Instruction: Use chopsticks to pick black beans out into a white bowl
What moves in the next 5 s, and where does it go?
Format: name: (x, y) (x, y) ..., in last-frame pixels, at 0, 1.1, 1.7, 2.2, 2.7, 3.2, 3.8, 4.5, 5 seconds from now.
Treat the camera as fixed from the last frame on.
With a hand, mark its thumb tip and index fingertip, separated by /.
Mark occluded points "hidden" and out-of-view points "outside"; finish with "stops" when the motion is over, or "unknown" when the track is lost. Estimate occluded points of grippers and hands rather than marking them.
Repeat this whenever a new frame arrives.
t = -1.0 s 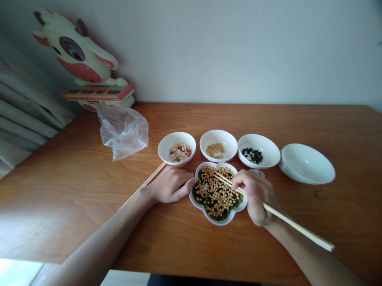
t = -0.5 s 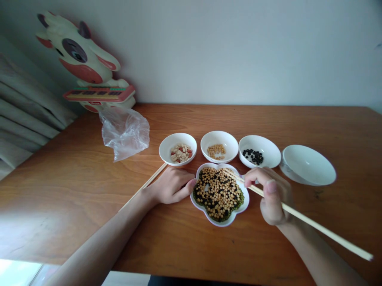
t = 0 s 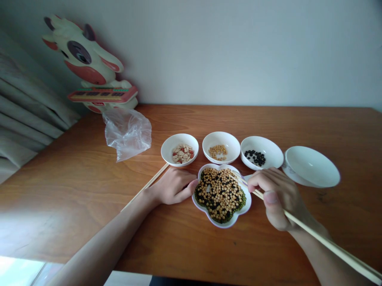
pair of wooden chopsticks: (286, 214) (279, 215) (292, 207) (292, 190) (285, 196) (293, 201) (293, 201) (292, 202) (292, 210)
right hand: (265, 194)/(254, 197) (253, 191)/(249, 198) (281, 184)/(257, 192) (286, 166)/(255, 186) (267, 174)/(250, 189) (273, 177)/(252, 189) (274, 177)/(255, 191) (278, 182)/(255, 191) (273, 193)/(256, 195)

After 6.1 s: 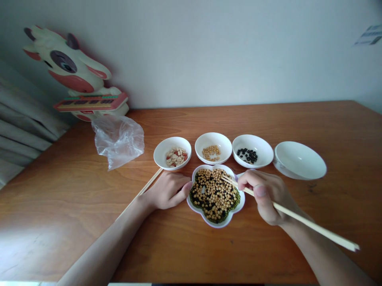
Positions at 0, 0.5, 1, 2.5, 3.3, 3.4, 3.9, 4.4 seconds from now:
pair of wooden chopsticks: (277, 207) (274, 205) (276, 209) (291, 174) (258, 200) stops
right hand: (255, 189)/(245, 195) (249, 183)/(243, 193) (252, 187)/(244, 197) (276, 155)/(258, 176) (234, 183)/(237, 194) (231, 183)/(235, 194) (235, 180)/(232, 191) (235, 182)/(230, 191)

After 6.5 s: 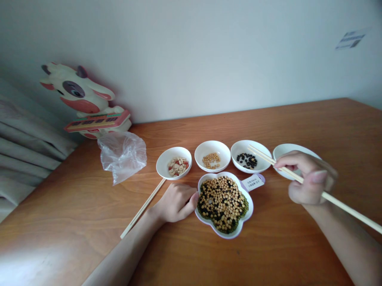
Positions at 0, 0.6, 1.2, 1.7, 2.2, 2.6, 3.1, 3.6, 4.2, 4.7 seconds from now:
pair of wooden chopsticks: (306, 183) (279, 196) (279, 194) (275, 192) (275, 192) (274, 194) (294, 187) (303, 179) (271, 200) (270, 201)
right hand: (314, 171)/(274, 168) (273, 183)/(253, 204) (265, 182)/(254, 200) (262, 179)/(253, 200) (262, 180)/(251, 200) (256, 181)/(249, 201) (308, 167)/(269, 190) (337, 162)/(280, 175) (254, 185)/(243, 198) (253, 186)/(243, 200)

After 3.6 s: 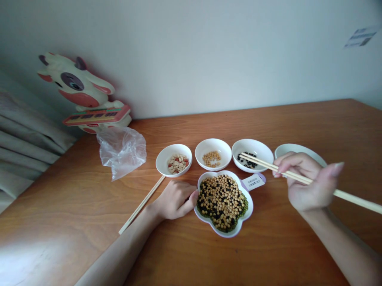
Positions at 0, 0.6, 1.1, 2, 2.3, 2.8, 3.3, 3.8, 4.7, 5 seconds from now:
pair of wooden chopsticks: (306, 180) (271, 201) (271, 202) (266, 210) (268, 207) (271, 203) (289, 197) (275, 198) (282, 194) (285, 191)
right hand: (342, 164)/(281, 176) (254, 185)/(243, 199) (254, 186)/(242, 200) (247, 197)/(239, 204) (250, 192)/(241, 202) (252, 188)/(242, 201) (287, 181)/(257, 194) (259, 182)/(247, 196) (267, 178)/(251, 194) (275, 174)/(254, 192)

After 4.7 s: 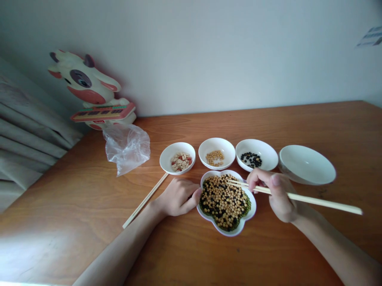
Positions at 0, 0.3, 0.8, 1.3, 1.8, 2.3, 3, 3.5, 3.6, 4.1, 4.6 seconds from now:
pair of wooden chopsticks: (286, 195) (290, 192) (283, 189) (285, 185) (289, 185) (289, 184) (312, 176) (295, 195) (290, 201) (289, 202) (293, 199)
right hand: (272, 178)/(255, 194) (281, 174)/(258, 192) (260, 171)/(253, 190) (265, 167)/(254, 185) (274, 167)/(259, 190) (280, 165)/(259, 188) (347, 155)/(291, 171) (304, 175)/(272, 204) (289, 184)/(266, 210) (275, 188)/(259, 210) (282, 182)/(263, 209)

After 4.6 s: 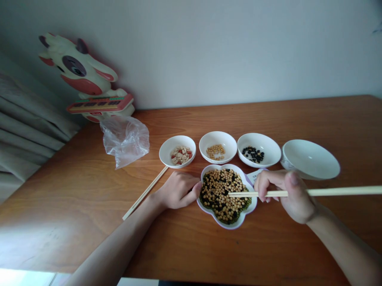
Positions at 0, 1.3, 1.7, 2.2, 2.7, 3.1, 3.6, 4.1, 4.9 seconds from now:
pair of wooden chopsticks: (297, 193) (290, 190) (286, 189) (282, 181) (286, 187) (283, 190) (311, 181) (325, 159) (277, 204)
right hand: (287, 175)/(265, 202) (284, 174)/(262, 200) (271, 170)/(259, 201) (275, 159)/(260, 193) (281, 166)/(259, 198) (271, 171)/(256, 201) (329, 151)/(284, 185) (349, 131)/(304, 153) (263, 188)/(245, 203)

